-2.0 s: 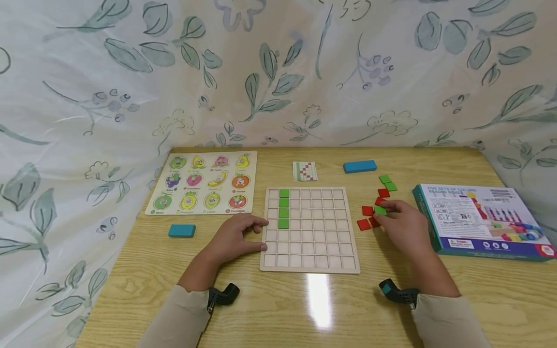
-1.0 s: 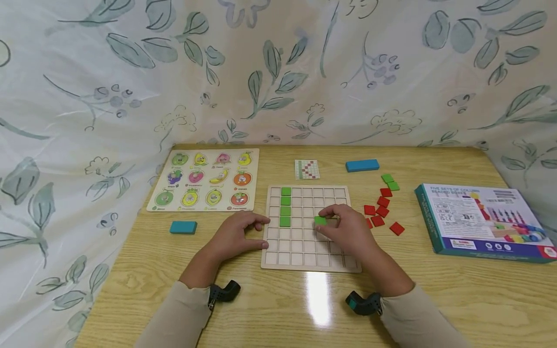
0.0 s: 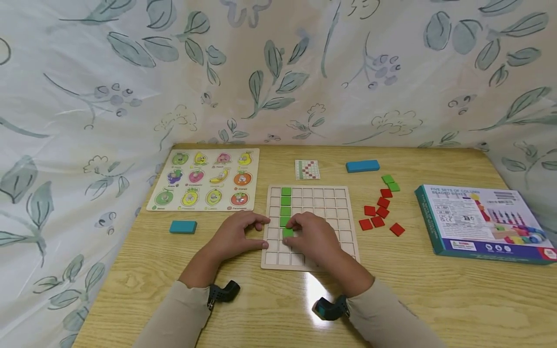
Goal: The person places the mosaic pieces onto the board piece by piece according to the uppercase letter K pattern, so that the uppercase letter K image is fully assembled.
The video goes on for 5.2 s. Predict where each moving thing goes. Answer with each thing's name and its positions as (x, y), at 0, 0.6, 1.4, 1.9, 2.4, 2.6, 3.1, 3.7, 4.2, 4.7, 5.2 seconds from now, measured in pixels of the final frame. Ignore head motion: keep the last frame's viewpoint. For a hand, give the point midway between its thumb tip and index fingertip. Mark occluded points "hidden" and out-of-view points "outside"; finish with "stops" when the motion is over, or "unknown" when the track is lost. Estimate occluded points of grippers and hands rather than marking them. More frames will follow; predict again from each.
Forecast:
green square tile: (388, 179) (388, 179) (388, 179) (388, 179) (388, 179) (388, 179) (390, 178) (391, 178) (387, 179) (386, 178) (375, 179)
right hand: (286, 237) (285, 238) (284, 237) (288, 233) (319, 207) (336, 197) (368, 179) (389, 174) (389, 177) (388, 175) (375, 175)

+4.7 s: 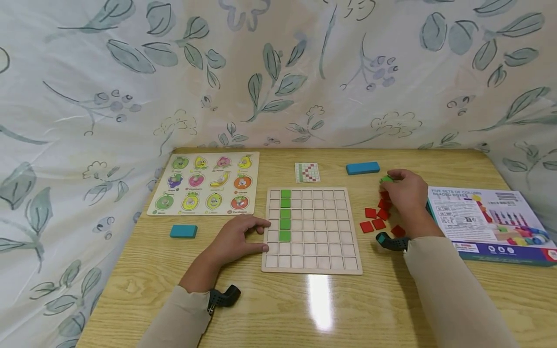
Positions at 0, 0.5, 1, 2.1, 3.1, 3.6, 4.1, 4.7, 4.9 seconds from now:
green square tile: (386, 180) (375, 180) (356, 187) (308, 228) (285, 249) stops
right hand: (388, 176) (375, 177) (356, 186) (307, 231) (284, 252) stops

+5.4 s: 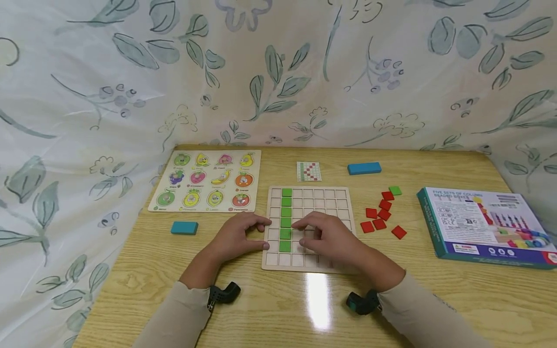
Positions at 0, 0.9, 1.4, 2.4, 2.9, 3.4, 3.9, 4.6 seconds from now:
green square tile: (394, 190) (394, 190) (396, 191) (397, 193) (397, 190) (386, 194) (371, 205) (348, 219)
right hand: (298, 236) (390, 189) (397, 185) (396, 194) (397, 193) (386, 194) (370, 204) (350, 219)

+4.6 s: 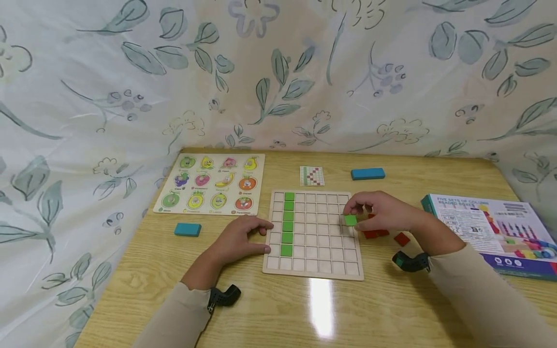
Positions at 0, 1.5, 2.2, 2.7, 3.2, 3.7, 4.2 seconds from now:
green square tile: (350, 220) (301, 249) (288, 259) stops
right hand: (352, 223) (301, 253) (288, 261) (287, 264) stops

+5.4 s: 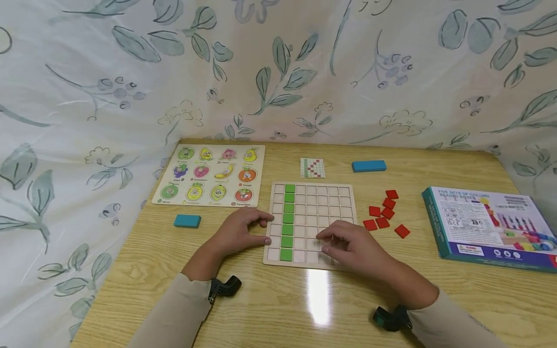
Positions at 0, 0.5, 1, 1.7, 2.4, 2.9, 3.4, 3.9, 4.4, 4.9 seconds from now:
red square tile: (402, 231) (402, 231) (402, 231) (402, 231) (400, 232) (399, 232) (396, 230) (379, 220) (361, 206) (347, 196)
right hand: (322, 245) (365, 234) (395, 227) (402, 230) (401, 232) (400, 230) (396, 227) (380, 218) (361, 206) (346, 196)

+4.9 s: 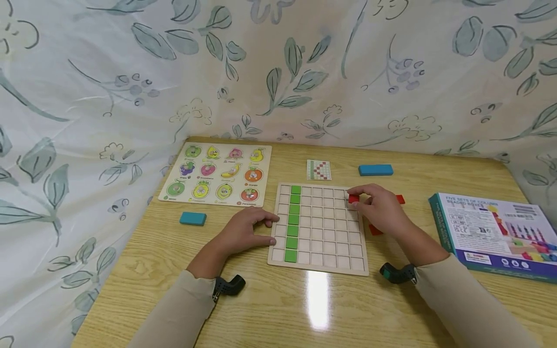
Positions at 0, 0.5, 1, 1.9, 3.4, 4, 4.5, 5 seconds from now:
red square tile: (353, 199) (341, 194) stops
right hand: (352, 199) (340, 194) (338, 193) (337, 193) (384, 192) (400, 196) stops

